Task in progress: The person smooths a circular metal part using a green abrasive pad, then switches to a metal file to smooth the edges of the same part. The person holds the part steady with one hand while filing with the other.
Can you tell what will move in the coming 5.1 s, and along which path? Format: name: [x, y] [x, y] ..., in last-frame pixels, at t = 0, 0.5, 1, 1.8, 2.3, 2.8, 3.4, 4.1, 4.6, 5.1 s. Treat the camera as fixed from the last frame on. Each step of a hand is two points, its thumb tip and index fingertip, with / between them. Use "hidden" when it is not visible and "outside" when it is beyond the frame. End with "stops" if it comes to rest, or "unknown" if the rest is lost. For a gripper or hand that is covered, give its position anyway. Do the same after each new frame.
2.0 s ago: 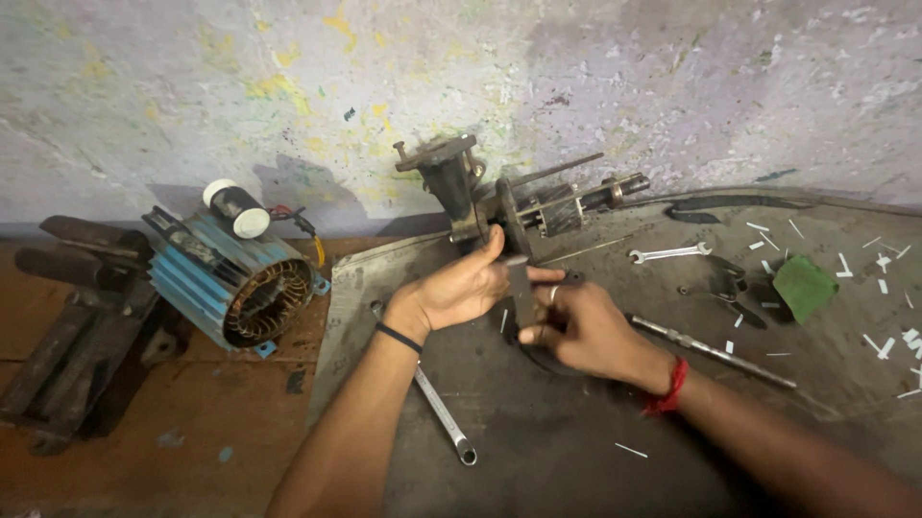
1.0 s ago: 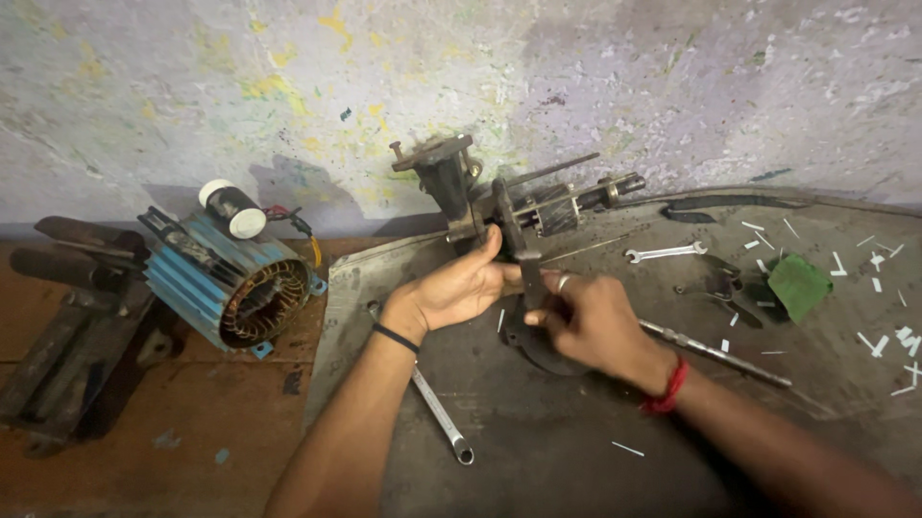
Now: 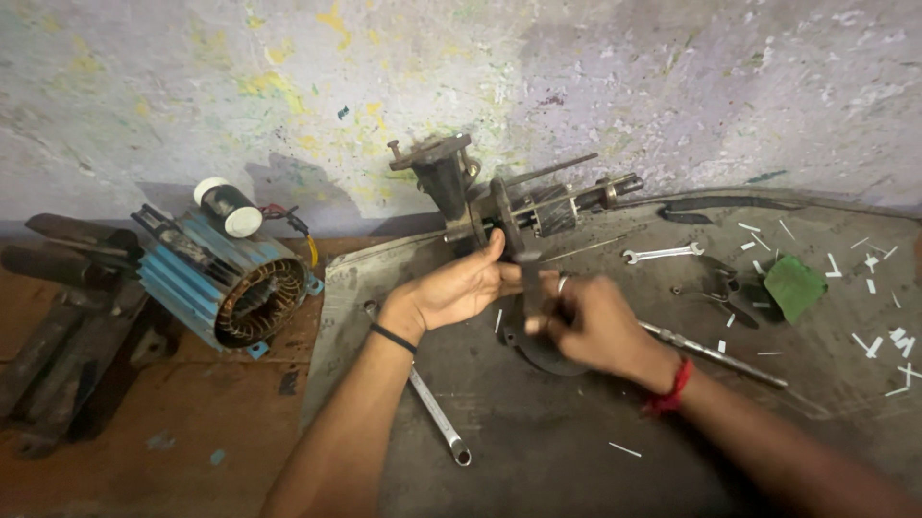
flat metal file: [532, 295] [535, 289] [537, 290] [536, 297] [556, 270] [557, 267] [553, 272] [570, 264] [633, 224] [588, 251]
round dark metal plate with center hole: [547, 341] [546, 340] [548, 340] [549, 341] [555, 334] [555, 334] [554, 333] [556, 332] [568, 327] [568, 326]
left hand: [500, 233]/[554, 281] [512, 261]/[540, 283] [504, 303]/[542, 283] [506, 300]/[537, 284] [508, 298]/[536, 280] [508, 298]/[536, 279] [508, 298]/[535, 278] [510, 301]/[545, 280] [524, 341]/[563, 268] [520, 330]/[557, 272]
right hand: [527, 335]/[552, 322] [531, 330]/[550, 318] [534, 325]/[540, 308] [538, 324]/[554, 315] [548, 303]/[558, 300] [549, 303]/[558, 297] [550, 308]/[563, 304] [565, 287]/[569, 281] [608, 250]/[608, 254] [571, 289]/[584, 291]

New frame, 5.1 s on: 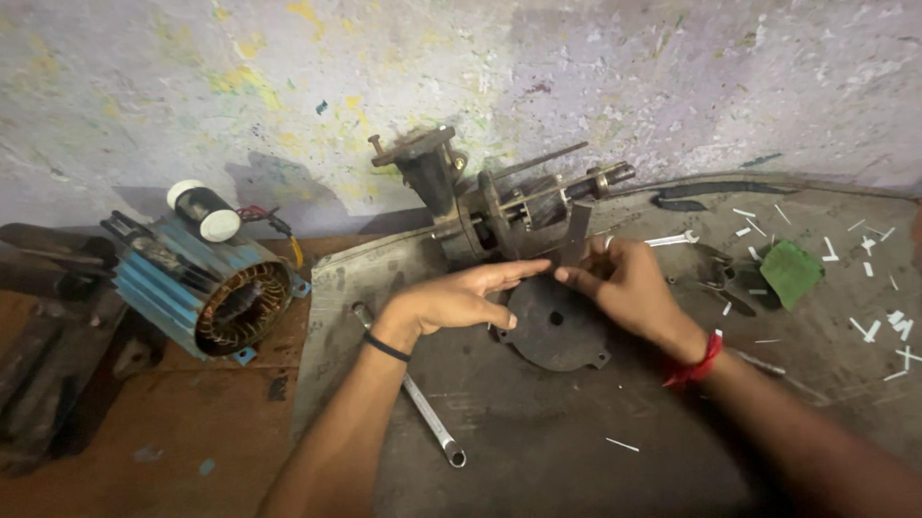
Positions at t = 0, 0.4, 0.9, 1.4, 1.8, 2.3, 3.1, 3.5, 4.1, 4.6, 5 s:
flat metal file: [573, 245] [551, 273] [565, 254] [556, 302] [591, 228] [612, 227] [626, 213] [618, 212] [601, 235] [611, 226] [609, 229]
round dark metal plate with center hole: [556, 321] [552, 329] [551, 326] [547, 327] [573, 324] [566, 316] [556, 279] [549, 290] [555, 324] [551, 322] [524, 329]
left hand: [508, 327]/[543, 267] [508, 326]/[536, 267] [502, 322]/[536, 270] [521, 322]/[548, 266] [576, 369]/[574, 253] [576, 331]/[570, 307] [528, 279]/[527, 274] [551, 289]/[543, 291] [552, 273]/[548, 261] [532, 285]/[525, 262] [486, 275]/[471, 294]
right hand: [557, 284]/[571, 285] [551, 292]/[558, 291] [547, 298]/[554, 296] [555, 315]/[558, 307] [599, 251]/[612, 247] [617, 242]/[631, 242] [636, 231]/[646, 226] [638, 224]/[641, 222] [627, 235]/[629, 236] [640, 228]/[618, 220] [634, 240]/[605, 222]

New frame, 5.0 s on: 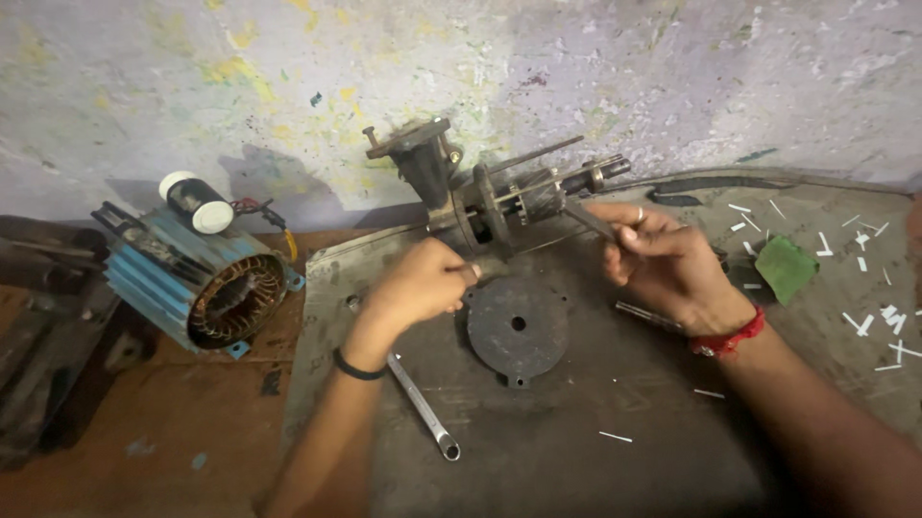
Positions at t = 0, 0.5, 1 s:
flat metal file: [599, 226] [571, 254] [563, 256]
left hand: [478, 272]/[463, 292] [488, 280]/[496, 275] [485, 333]/[500, 285]
right hand: [625, 237]/[596, 219] [585, 274]/[570, 260] [553, 276]/[557, 252]

